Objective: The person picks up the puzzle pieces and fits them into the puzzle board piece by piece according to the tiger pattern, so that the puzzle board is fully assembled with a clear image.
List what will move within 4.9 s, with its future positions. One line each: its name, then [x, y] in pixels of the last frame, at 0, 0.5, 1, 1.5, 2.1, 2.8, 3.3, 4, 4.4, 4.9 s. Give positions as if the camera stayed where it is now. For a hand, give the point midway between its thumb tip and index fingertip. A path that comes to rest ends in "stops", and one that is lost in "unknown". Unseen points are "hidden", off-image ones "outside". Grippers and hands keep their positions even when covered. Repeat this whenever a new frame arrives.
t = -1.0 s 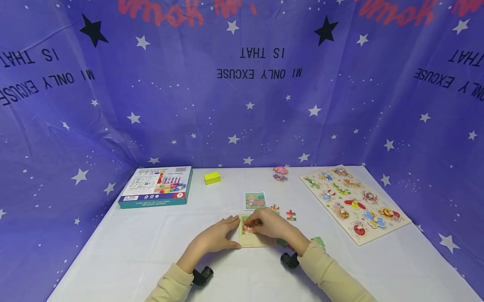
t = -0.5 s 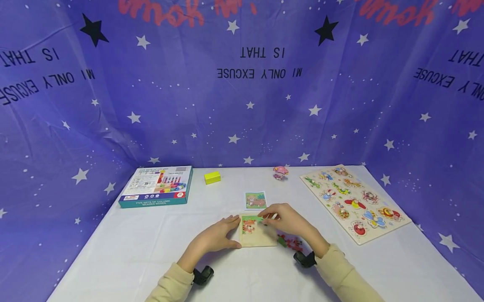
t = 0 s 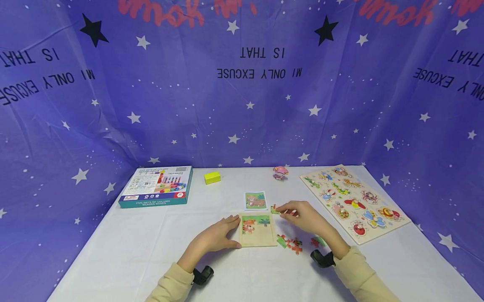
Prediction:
orange tiger jigsaw piece: [297, 246] [297, 246] [297, 246] [297, 246] [297, 246] [297, 245] [298, 244] [276, 237] [265, 232] [258, 228]
right hand: [278, 214] [287, 210] [289, 212] [290, 214] [294, 239] [295, 248] [296, 247] [273, 235] [260, 229] [253, 225]

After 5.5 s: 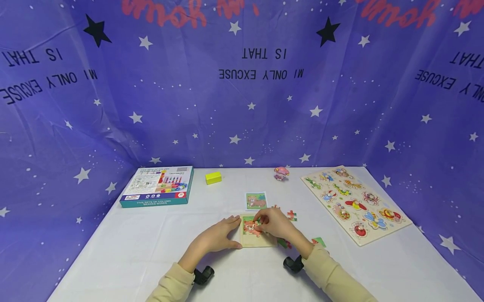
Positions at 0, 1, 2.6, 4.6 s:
right hand: [253, 227] [254, 232] [256, 231] [287, 215]

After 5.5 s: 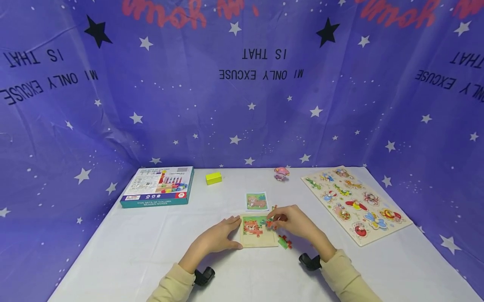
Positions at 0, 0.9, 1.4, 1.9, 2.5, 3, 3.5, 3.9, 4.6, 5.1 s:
right hand: [269, 223] [263, 228] [264, 229] [263, 230] [265, 231] [277, 221] [292, 226] [282, 218] [276, 211] [280, 206]

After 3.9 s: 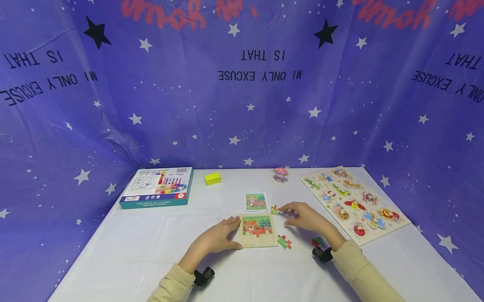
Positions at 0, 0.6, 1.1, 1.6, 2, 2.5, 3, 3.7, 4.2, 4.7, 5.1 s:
green corner jigsaw piece: [275, 210] [276, 210] [278, 210] [261, 223] [250, 235] stops
right hand: [281, 218] [276, 211] [279, 206] [260, 219] [249, 231] [246, 235] [247, 235] [246, 239] [247, 238] stops

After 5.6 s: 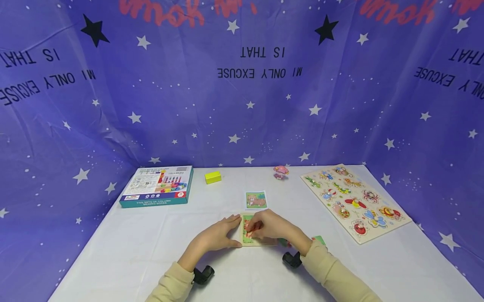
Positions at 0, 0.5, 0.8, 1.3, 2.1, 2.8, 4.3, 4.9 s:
green and orange edge jigsaw piece: [284, 242] [284, 242] [284, 242] [284, 242] [284, 240] [284, 240] [259, 236] [259, 237]
right hand: [249, 236] [248, 237] [251, 235] [271, 232] [283, 243] [284, 243] [256, 237] [255, 237]

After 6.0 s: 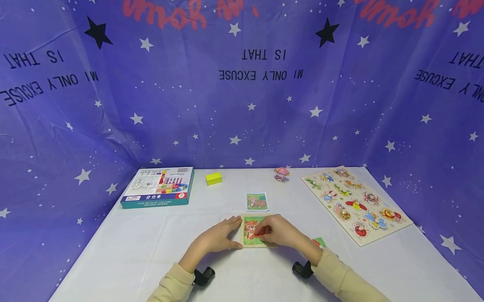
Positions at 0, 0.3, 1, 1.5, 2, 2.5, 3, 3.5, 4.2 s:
green and orange corner jigsaw piece: [319, 242] [319, 242] [319, 242] [319, 242] [319, 242] [319, 242] [319, 244] [322, 245] [307, 242]
right hand: [257, 238] [257, 239] [258, 239] [268, 241] [295, 246] [312, 245] [317, 246] [318, 247] [303, 241]

